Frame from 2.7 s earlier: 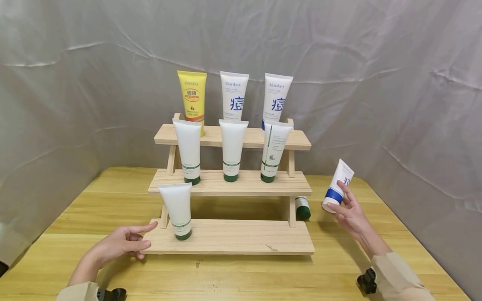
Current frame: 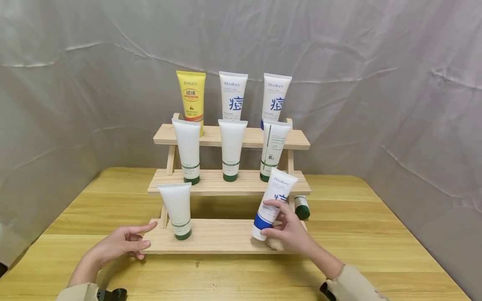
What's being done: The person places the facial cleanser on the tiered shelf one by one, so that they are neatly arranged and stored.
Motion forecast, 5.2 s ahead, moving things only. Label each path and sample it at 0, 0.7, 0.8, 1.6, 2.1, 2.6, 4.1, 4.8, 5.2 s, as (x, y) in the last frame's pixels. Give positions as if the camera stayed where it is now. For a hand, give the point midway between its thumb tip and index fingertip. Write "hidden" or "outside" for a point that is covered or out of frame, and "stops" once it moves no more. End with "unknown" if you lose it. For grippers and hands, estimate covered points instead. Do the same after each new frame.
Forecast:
white and blue cleanser tube: (273, 203) (253, 201) (250, 202) (236, 201) (231, 203) (228, 206) stops
right hand: (264, 217) (244, 215) (242, 215) (228, 214) (224, 218) (223, 221) (274, 224) (295, 221) (306, 216)

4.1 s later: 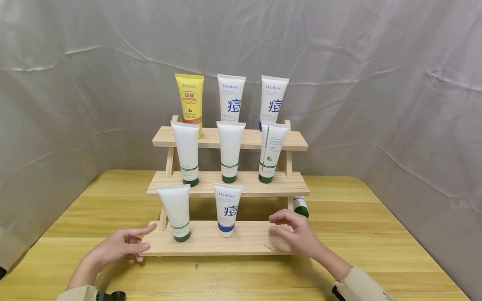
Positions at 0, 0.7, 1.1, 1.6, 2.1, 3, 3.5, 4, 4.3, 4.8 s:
white cleanser tube with green cap: (300, 202) (300, 202) (300, 202) (300, 202) (300, 202) (299, 203) (300, 205) (306, 202) (313, 196) (324, 186)
right hand: (273, 225) (294, 221) (304, 217) (306, 210) (305, 202) (298, 200) (301, 203) (307, 202) (309, 199) (317, 193)

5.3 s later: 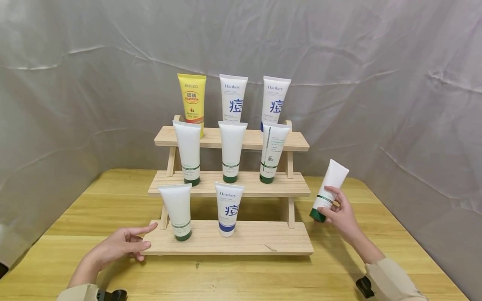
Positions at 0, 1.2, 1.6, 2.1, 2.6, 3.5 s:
white cleanser tube with green cap: (329, 191) (314, 197) (303, 198) (286, 201) (273, 206) hidden
right hand: (322, 197) (315, 202) (298, 207) (280, 212) (271, 220) unknown

